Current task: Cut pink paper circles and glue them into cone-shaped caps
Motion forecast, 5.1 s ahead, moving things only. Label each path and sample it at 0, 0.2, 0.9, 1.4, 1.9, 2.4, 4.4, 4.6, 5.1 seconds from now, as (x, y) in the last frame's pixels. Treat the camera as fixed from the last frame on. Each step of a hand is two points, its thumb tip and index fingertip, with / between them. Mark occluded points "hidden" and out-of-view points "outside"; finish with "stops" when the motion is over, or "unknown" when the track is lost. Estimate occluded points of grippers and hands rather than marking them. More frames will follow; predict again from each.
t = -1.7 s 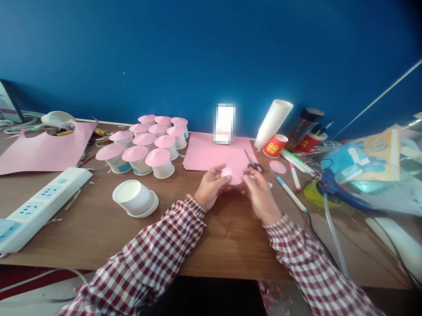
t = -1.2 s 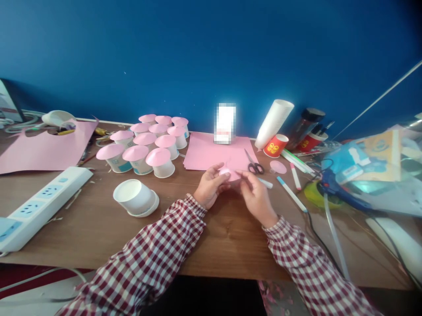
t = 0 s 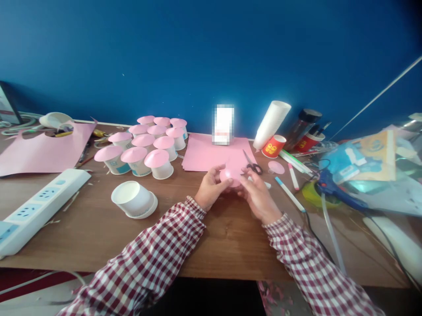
pink paper cone cap: (231, 176) (232, 177) (231, 177) (233, 178) (234, 178) (236, 176) (279, 163) (276, 167) (276, 167)
left hand: (233, 179)/(226, 167) (235, 182)/(227, 168) (233, 178)/(226, 166) (236, 181)/(229, 166) (234, 181)/(229, 166) (229, 173)/(229, 170) (234, 200)/(246, 198) stops
right hand: (242, 176)/(242, 169) (240, 179)/(244, 169) (242, 176)/(242, 169) (242, 176)/(242, 171) (243, 176)/(242, 171) (244, 177)/(243, 172) (290, 163)/(288, 160) (288, 161)/(287, 157) (238, 173)/(237, 170)

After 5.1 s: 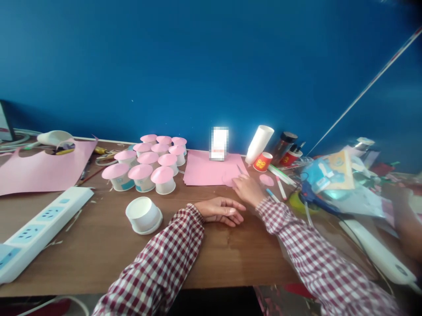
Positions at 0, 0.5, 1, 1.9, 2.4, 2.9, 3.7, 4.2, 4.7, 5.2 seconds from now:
pink paper circle: (229, 178) (236, 172) (231, 195) (227, 210) (226, 211) stops
white glue stick: (252, 193) (252, 193) (252, 193) (251, 194) (242, 203) (236, 211) (232, 212) stops
left hand: (235, 212)/(244, 210) (229, 190)/(233, 187) (225, 185)/(222, 185) (225, 201)/(225, 198) (224, 202)/(224, 200) stops
right hand: (234, 186)/(234, 183) (245, 172)/(244, 174) (237, 199)/(237, 197) (254, 197)/(250, 191) (245, 201)/(242, 200) (238, 209)/(236, 209) (233, 213)/(232, 211) (226, 215)/(223, 212) stops

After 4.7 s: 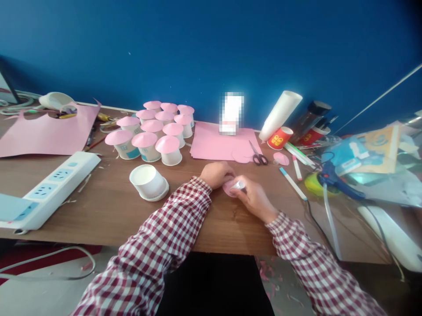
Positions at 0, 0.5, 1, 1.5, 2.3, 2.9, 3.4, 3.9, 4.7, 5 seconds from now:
pink paper circle: (231, 187) (231, 187) (232, 187) (233, 186) (233, 185) (235, 186) (233, 185) (239, 178) (250, 168) (248, 169)
white glue stick: (238, 186) (239, 186) (243, 187) (246, 186) (264, 166) (276, 169) (284, 171) stops
left hand: (233, 177)/(235, 178) (233, 177)/(234, 178) (234, 178)/(235, 177) (233, 177)/(235, 177) (233, 175)/(234, 174) (235, 177)/(232, 173) (232, 177)/(232, 175) (237, 166)/(236, 160) (242, 173)/(242, 172) (245, 171)/(244, 170)
right hand: (232, 189)/(230, 187) (232, 190)/(232, 188) (236, 189)/(238, 191) (243, 186)/(243, 184) (264, 169)/(269, 168) (273, 171)/(279, 173) (241, 182)/(242, 177) (248, 177)/(250, 175) (254, 174)/(252, 172) (254, 175)/(251, 174)

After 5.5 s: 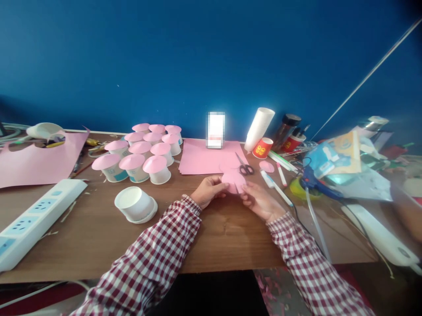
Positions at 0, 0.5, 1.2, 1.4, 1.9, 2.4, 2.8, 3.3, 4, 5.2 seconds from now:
pink paper circle: (233, 181) (232, 180) (232, 180) (232, 181) (233, 180) (232, 180) (230, 184) (232, 181) (231, 184) (270, 163)
left hand: (231, 185)/(230, 184) (231, 184)/(230, 185) (231, 183)/(229, 187) (231, 183)/(229, 187) (236, 188)/(234, 182) (235, 188)/(230, 173) (232, 184)/(226, 170) stops
right hand: (240, 188)/(239, 188) (238, 186)/(237, 186) (238, 186)/(237, 186) (238, 186)/(237, 186) (237, 185)/(237, 187) (236, 188)/(237, 181) (234, 189)/(234, 182) (237, 188)/(237, 180) (236, 188)/(236, 181) (274, 164)/(277, 160)

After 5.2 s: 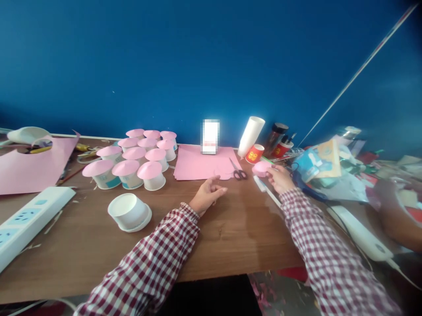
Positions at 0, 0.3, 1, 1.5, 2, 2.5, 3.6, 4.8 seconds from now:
pink paper circle: (224, 171) (224, 171) (219, 170) (213, 180) (218, 201) (217, 204) (215, 206) (211, 206)
white glue stick: (260, 183) (260, 183) (260, 183) (260, 183) (260, 183) (258, 182) (227, 199) (218, 203)
left hand: (227, 188)/(221, 176) (219, 179)/(217, 175) (211, 172)/(211, 175) (215, 177)/(213, 172) (218, 196)/(219, 185) (218, 200)/(218, 197) stops
right hand: (266, 169)/(268, 166) (247, 170)/(248, 165) (230, 168)/(228, 167) (228, 179)/(226, 176) (224, 195)/(224, 186) (256, 183)/(259, 176) (230, 197)/(228, 195) (217, 205)/(217, 203)

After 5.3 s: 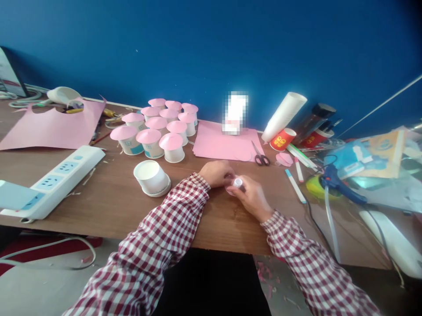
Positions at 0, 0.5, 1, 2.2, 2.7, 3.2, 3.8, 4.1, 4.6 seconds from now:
white glue stick: (238, 183) (238, 183) (246, 182) (244, 187) (246, 185) (243, 186) (283, 162) (283, 168) (292, 176)
right hand: (229, 187)/(233, 187) (231, 186)/(233, 187) (249, 178)/(244, 182) (240, 187)/(240, 188) (244, 184)/(243, 185) (240, 186)/(238, 187) (284, 164)/(286, 158) (283, 170)/(285, 167) (264, 171)/(267, 164)

